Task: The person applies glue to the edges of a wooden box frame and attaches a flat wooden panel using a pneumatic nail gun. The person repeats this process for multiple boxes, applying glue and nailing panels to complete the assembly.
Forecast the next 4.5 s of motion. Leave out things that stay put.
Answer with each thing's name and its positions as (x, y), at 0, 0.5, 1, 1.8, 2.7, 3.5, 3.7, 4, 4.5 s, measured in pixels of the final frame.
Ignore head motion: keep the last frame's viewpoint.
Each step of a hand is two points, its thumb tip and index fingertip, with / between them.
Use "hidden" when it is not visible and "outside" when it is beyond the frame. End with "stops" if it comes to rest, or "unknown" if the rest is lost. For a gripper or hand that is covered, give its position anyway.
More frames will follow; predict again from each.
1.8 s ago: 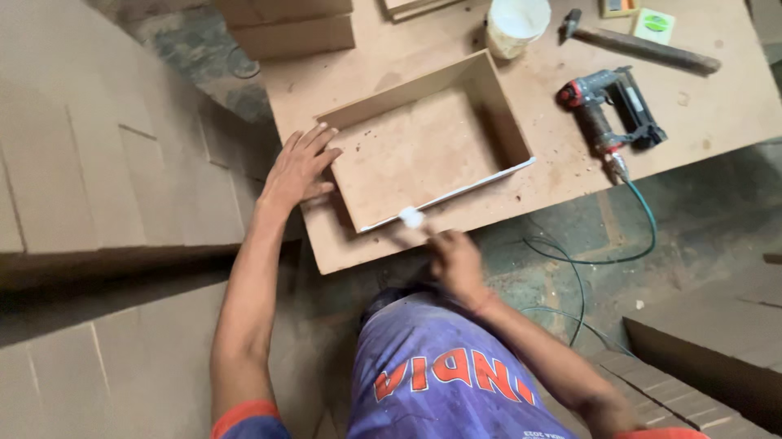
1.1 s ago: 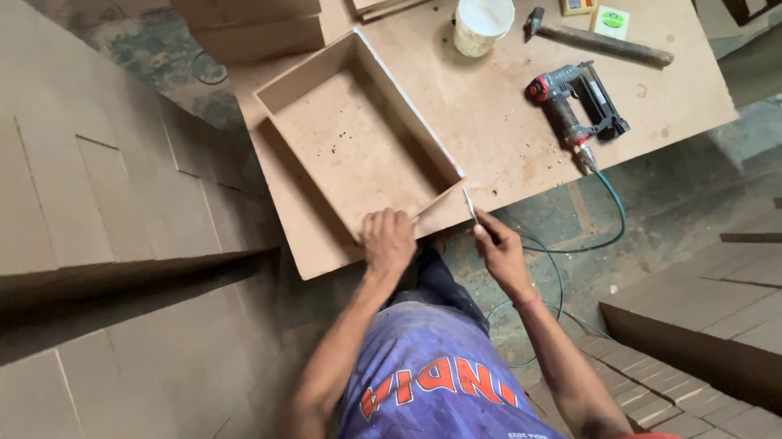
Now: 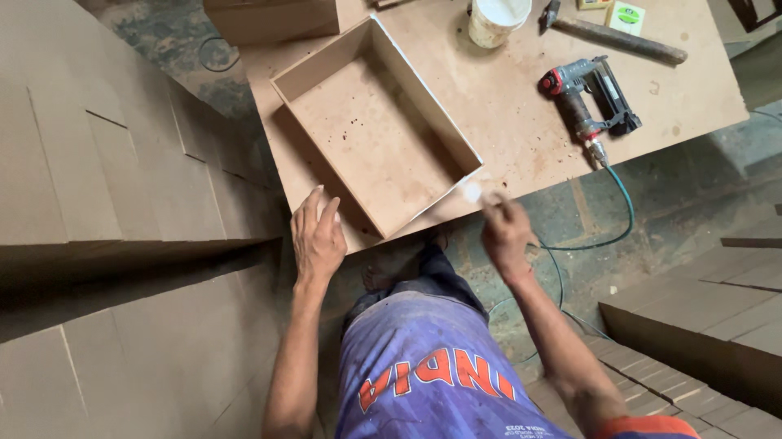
wooden box frame: (376, 127) (376, 127) (387, 122) (421, 151) (411, 146) stops
wooden-handled glue brush: (491, 205) (452, 222) (426, 250) (555, 10) (558, 58) (532, 168) (493, 209) (503, 193) (419, 265)
left hand: (335, 216)/(336, 195) (337, 218)/(339, 198) (359, 205)/(354, 174) (497, 173)/(490, 175) (358, 261)/(344, 238) (343, 254)/(331, 232) (344, 252)/(333, 231) (346, 253)/(338, 231) (347, 255)/(341, 232)
right hand: (496, 209)/(483, 191) (452, 237)/(442, 215) (438, 265)/(416, 245) (569, 19)/(560, 14) (561, 57)/(554, 63) (527, 185)/(525, 161) (495, 226)/(481, 198) (493, 208)/(492, 181) (415, 284)/(403, 255)

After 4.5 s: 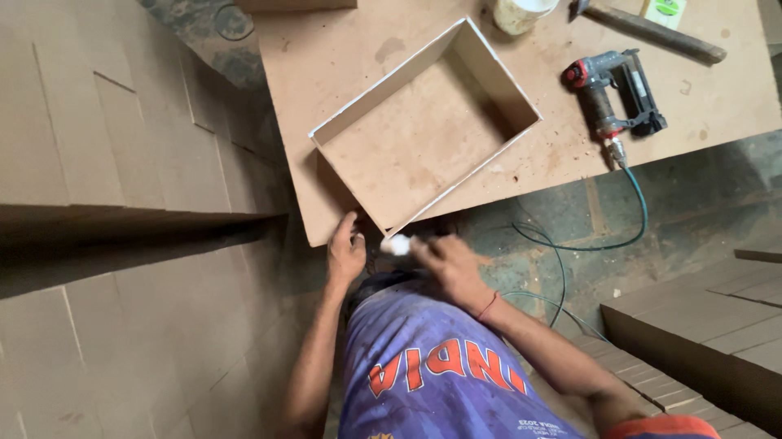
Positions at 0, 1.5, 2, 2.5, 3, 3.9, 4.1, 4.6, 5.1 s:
wooden box frame: (424, 126) (438, 95) (440, 86) stops
wooden-handled glue brush: (428, 250) outside outside (598, 150) (537, 191) (483, 220) (562, 110) outside outside
left hand: (357, 234)/(352, 212) (513, 170)/(502, 161) (426, 189)/(409, 177) (386, 187)/(378, 175) (388, 187)/(380, 175) (388, 190)/(383, 177) (386, 192)/(380, 179) (397, 210)/(390, 194) (422, 213)/(400, 205)
right hand: (423, 268)/(412, 239) (563, 5)/outside (607, 10)/(600, 21) (558, 172)/(556, 154) (516, 210)/(505, 186) (472, 248)/(448, 218) (537, 142)/(531, 130) outside outside

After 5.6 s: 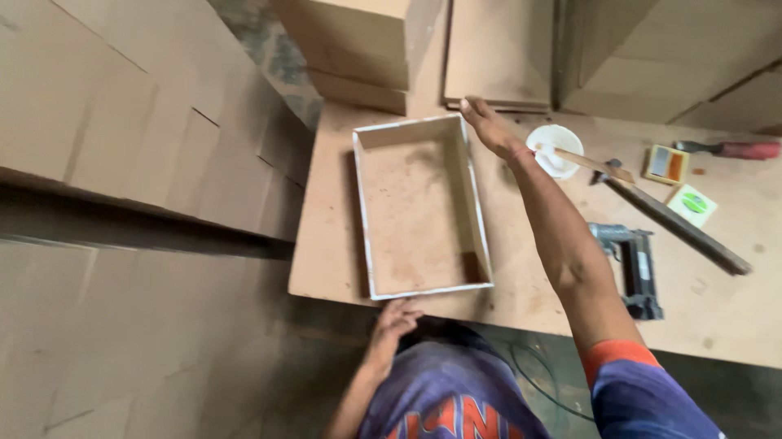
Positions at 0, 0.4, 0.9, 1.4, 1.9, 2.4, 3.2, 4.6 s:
wooden box frame: (420, 207) (405, 218) (400, 217) (403, 217) (404, 220) (407, 212) (407, 212) hidden
flat wooden panel: (499, 51) (499, 51) (495, 34) (489, 40) (510, 2) outside (414, 200) (416, 214)
left hand: (409, 322)/(409, 300) (302, 266)/(323, 252) (281, 232)/(290, 225) (436, 279)/(430, 248) (423, 281)/(435, 275) (425, 285)/(422, 255) (354, 232)/(323, 201) (349, 279)/(340, 261)
right hand: (465, 105)/(467, 102) (498, 183)/(504, 173) (487, 113)/(505, 71) (484, 115)/(484, 107) (529, 46)/(538, 44) outside/(574, 0) (509, 204)/(520, 171) (525, 268)/(524, 261)

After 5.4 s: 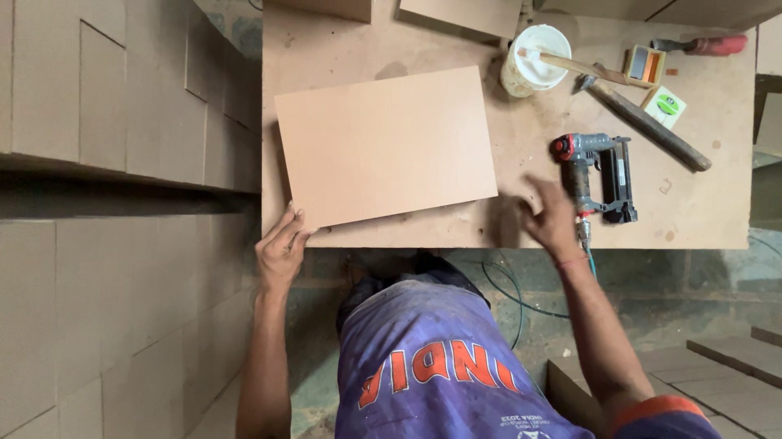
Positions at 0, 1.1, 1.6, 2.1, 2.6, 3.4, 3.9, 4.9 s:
pneumatic nail gun: (591, 177) (539, 220) (537, 221) (534, 220) (480, 230) (418, 240) (415, 239) (355, 246)
left hand: (308, 228)/(299, 212) (325, 227)/(315, 209) (331, 228)/(321, 210) (330, 227)/(320, 210) (331, 230)/(322, 211) (330, 229)/(319, 212) (330, 229)/(320, 213) (317, 242)/(323, 210)
right hand: (521, 204)/(528, 179) (546, 219)/(549, 237) (538, 222)/(544, 236) (536, 221)/(543, 237) (487, 233)/(497, 245) (429, 245)/(437, 250) (426, 243)/(437, 249) (372, 254)/(385, 256)

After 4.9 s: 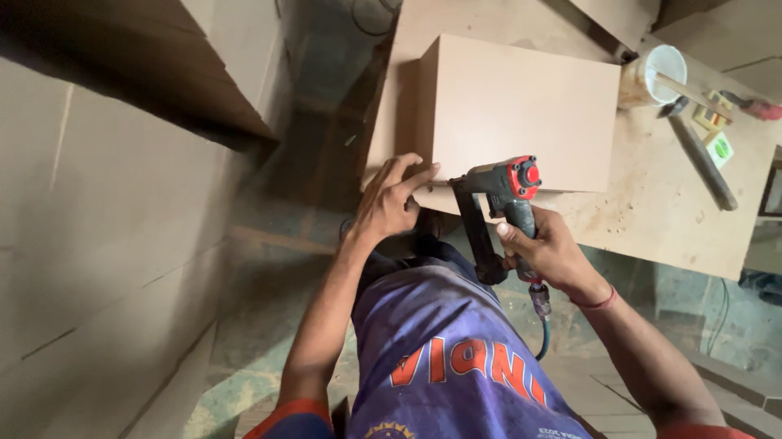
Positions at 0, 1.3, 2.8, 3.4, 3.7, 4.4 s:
flat wooden panel: (523, 116) (526, 111) (477, 148) (473, 149) (481, 146) (480, 144)
pneumatic nail gun: (499, 213) (642, 183) (666, 179) (663, 178) (651, 195) (640, 217)
left hand: (408, 199)/(436, 168) (437, 178)/(431, 152) (588, 170)/(587, 153) (588, 170)/(587, 150) (567, 219)/(575, 177) (555, 226)/(561, 199)
right hand: (496, 226)/(500, 232) (625, 187)/(625, 204) (662, 198)/(664, 198) (660, 196)/(666, 196) (653, 214)/(665, 218) (644, 238)/(662, 237)

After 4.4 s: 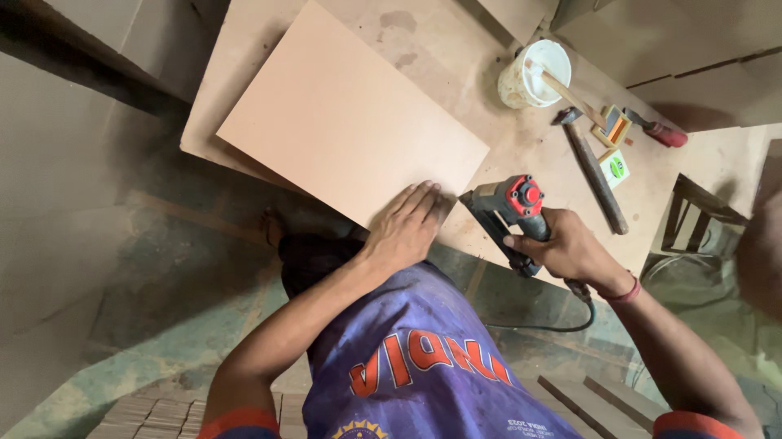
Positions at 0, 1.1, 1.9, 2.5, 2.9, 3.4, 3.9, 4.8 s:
flat wooden panel: (354, 128) (356, 129) (356, 139) (353, 128) (361, 112) (359, 119) (351, 97) (382, 73)
pneumatic nail gun: (510, 219) (489, 256) (495, 270) (424, 265) (510, 152) (430, 223) (478, 136) (509, 183)
left hand: (430, 224)/(439, 195) (429, 225)/(433, 196) (449, 218)/(468, 181) (466, 137)/(460, 109) (361, 62)/(353, 26) (256, 114)/(269, 67) (334, 220)/(347, 205) (433, 181)/(449, 164)
right hand: (511, 241)/(530, 243) (490, 283)/(506, 281) (492, 297)/(500, 290) (434, 289)/(435, 255) (492, 167)/(502, 173) (418, 228)/(427, 233) (457, 137)/(473, 153) (508, 179)/(508, 212)

